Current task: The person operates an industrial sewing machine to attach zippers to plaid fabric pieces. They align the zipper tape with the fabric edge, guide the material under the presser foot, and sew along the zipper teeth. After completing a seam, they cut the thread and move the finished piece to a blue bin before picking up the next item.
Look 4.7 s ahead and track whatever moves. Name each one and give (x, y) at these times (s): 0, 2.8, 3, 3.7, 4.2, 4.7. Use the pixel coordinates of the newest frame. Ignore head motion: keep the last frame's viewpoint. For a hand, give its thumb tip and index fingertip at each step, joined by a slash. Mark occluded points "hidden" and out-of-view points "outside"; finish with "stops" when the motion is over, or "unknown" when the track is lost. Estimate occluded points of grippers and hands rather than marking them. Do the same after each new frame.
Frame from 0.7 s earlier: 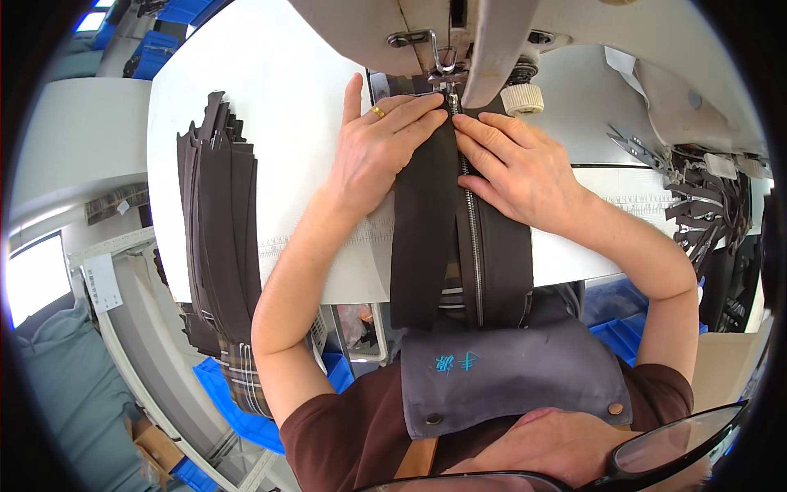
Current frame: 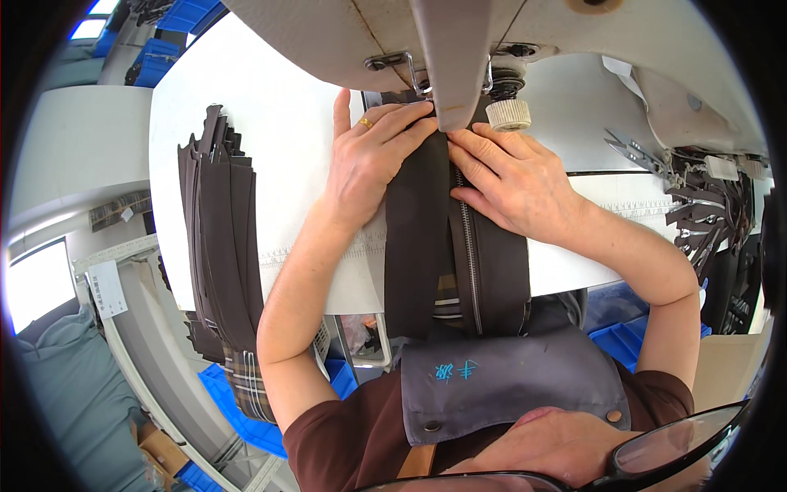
left hand: (411, 145)/(430, 121) (414, 153)/(443, 114) (426, 162)/(440, 119) (414, 153)/(445, 115) (408, 162)/(435, 139) (404, 162)/(439, 143)

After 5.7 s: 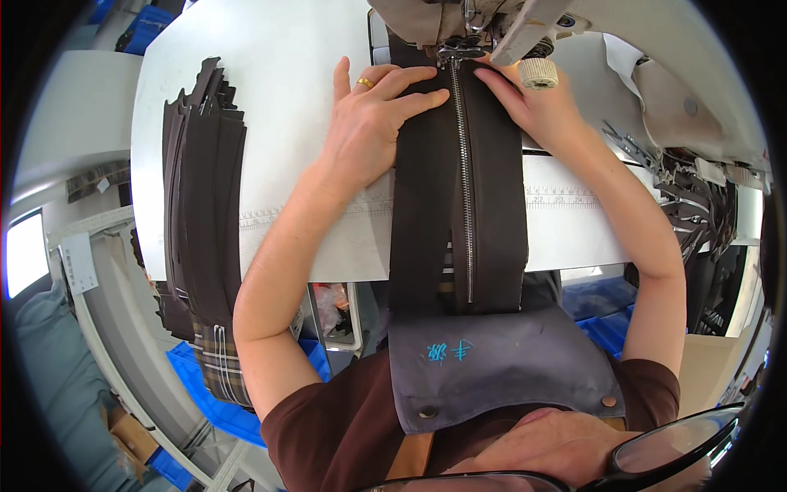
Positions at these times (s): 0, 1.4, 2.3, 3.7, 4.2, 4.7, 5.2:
dark brown and plaid zippered panel: (461, 172) (460, 178) (464, 172) (460, 135) (462, 97) (460, 82) (459, 82)
left hand: (388, 112)/(439, 94) (409, 242)/(445, 224) (424, 247)/(449, 228) (432, 134)/(442, 97) (450, 137)/(446, 91) (443, 125)/(449, 94) (429, 106)/(445, 84)
right hand: (484, 78)/(476, 60) (496, 245)/(477, 224) (484, 264)/(471, 241) (483, 265)/(463, 240) (492, 204)/(465, 179) (483, 140)/(460, 122) (504, 98)/(493, 87)

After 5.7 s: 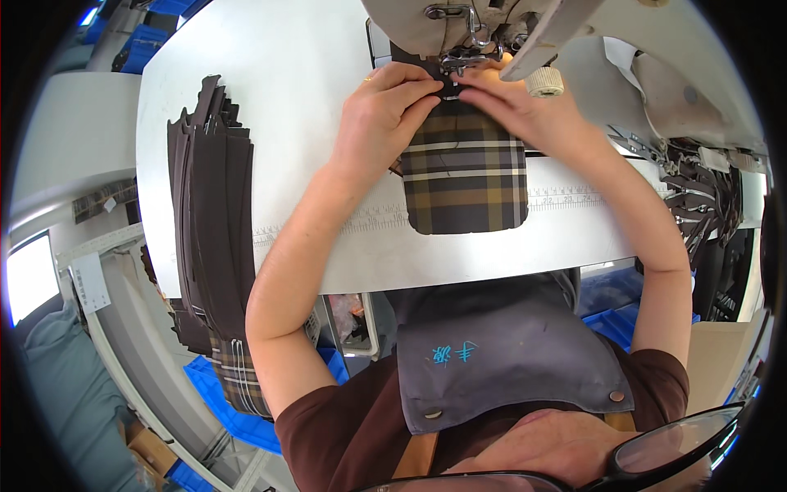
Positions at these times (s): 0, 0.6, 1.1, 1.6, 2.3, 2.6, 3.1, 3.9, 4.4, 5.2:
dark brown and plaid zippered panel: (462, 91) (453, 96) (456, 96) (465, 94) (466, 92) (458, 96) (456, 95) (453, 95) (456, 86) (362, 207)
metal thread snips: (636, 146) (636, 146) (636, 146) (636, 146) (636, 146) (636, 146) (636, 146) (636, 146) (636, 146) (618, 140)
left hand: (432, 100)/(437, 85) (435, 81)/(434, 76) (430, 79)/(434, 69) (434, 80)/(436, 72) (428, 88)/(440, 79) (415, 100)/(443, 86) (414, 91)/(438, 81) (414, 92)/(437, 82) (404, 88)/(415, 71) (400, 307)/(398, 305)
right hand: (469, 92)/(463, 76) (482, 170)/(477, 144) (448, 181)/(437, 147) (472, 154)/(465, 140) (457, 190)/(429, 127) (499, 107)/(464, 83) (498, 98)/(460, 81) (480, 115)/(458, 79) (485, 101)/(482, 68) (636, 166)/(637, 138)

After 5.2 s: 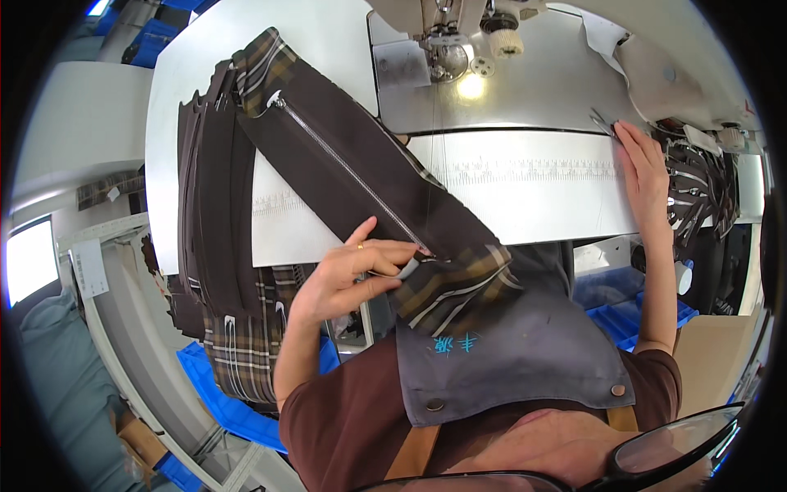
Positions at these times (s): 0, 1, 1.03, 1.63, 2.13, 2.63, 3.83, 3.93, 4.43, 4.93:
dark brown and plaid zippered panel: (357, 178) (362, 180) (363, 179) (391, 160) (270, 426) hidden hidden hidden hidden hidden
metal thread snips: (605, 124) (473, 153) (473, 151) (601, 115) stops
slotted plaid fabric piece: hidden hidden hidden hidden hidden (244, 288) (388, 130) (404, 127) (412, 128) (412, 120)
left hand: (390, 277)/(389, 274) (403, 254)/(415, 261) (402, 255)/(415, 262) (360, 117)/(348, 126) (219, 418)/(202, 423) (236, 276)/(228, 271) (269, 70)/(280, 59) (307, 69)/(318, 64) (368, 267)/(369, 257) (258, 324)/(255, 310)
right hand: (623, 148)/(622, 120) (489, 162)/(498, 147) (490, 158)/(498, 143) (463, 224)/(427, 183) (550, 72)/(532, 54) (553, 72)/(540, 52) (473, 174)/(459, 132) (480, 173)/(462, 131) (489, 164)/(470, 129) (494, 152)/(481, 111)

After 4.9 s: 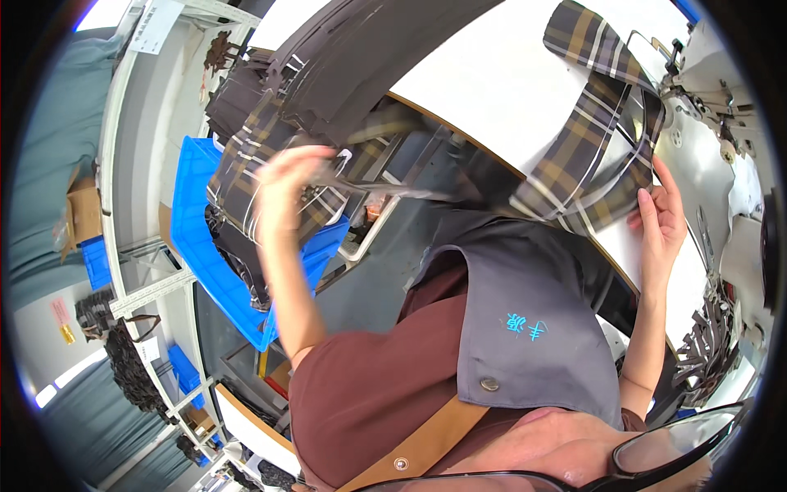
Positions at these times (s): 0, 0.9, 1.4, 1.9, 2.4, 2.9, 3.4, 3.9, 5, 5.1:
slotted plaid fabric piece: (611, 117) (609, 137) (595, 120) (589, 112) (598, 102) (628, 143) stops
slotted plaid fabric piece: (381, 187) (408, 181) stops
left hand: (315, 157)/(321, 142) (364, 95)/(377, 72) (612, 69)/(615, 46) (639, 108)/(634, 84) (621, 26)/(616, 14) (622, 126)/(637, 113) (620, 131)/(637, 109) (624, 116)/(605, 90) (618, 134)/(634, 109) (617, 133)/(632, 105)
right hand: (641, 191)/(652, 158) (631, 205)/(634, 167) (622, 202)/(613, 168) (607, 182)/(608, 162) (638, 136)/(638, 116) (666, 138)/(668, 128) (684, 146)/(687, 147) (662, 146)/(668, 133) (677, 144)/(683, 143) (685, 145)/(691, 146)

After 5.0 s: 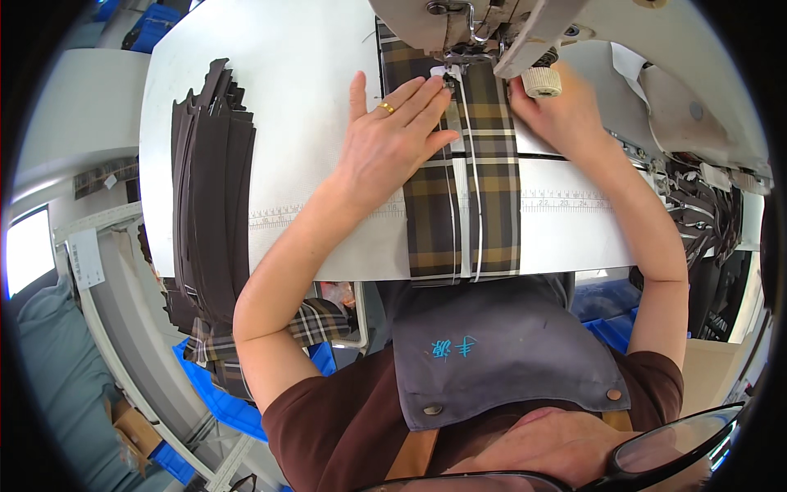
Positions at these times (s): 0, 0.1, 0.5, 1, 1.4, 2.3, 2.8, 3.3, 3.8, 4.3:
slotted plaid fabric piece: (465, 133) (460, 131) (471, 133) (476, 151) (437, 149) (453, 134) (453, 134) (453, 134) (461, 144) (455, 149)
dark brown metal-toothed zipper: hidden hidden hidden hidden hidden (567, 263) (502, 248) (478, 192) (491, 176) (478, 175)
left hand: (448, 136)/(444, 96) (446, 137)/(439, 94) (462, 139)/(453, 94) (452, 131)/(453, 93) (421, 120)/(427, 90) (544, 289)/(539, 300) (495, 305)/(512, 296) (498, 258)/(516, 271) (443, 125)/(448, 100) (431, 118)/(444, 100)
right hand: (518, 80)/(523, 74) (528, 71)/(536, 66) (529, 65)/(537, 60) (531, 69)/(531, 59) (678, 225)/(680, 208) (595, 251)/(609, 246) (507, 224)/(492, 196) (495, 131)/(478, 111) (513, 106)/(502, 93) (486, 120)/(475, 106)

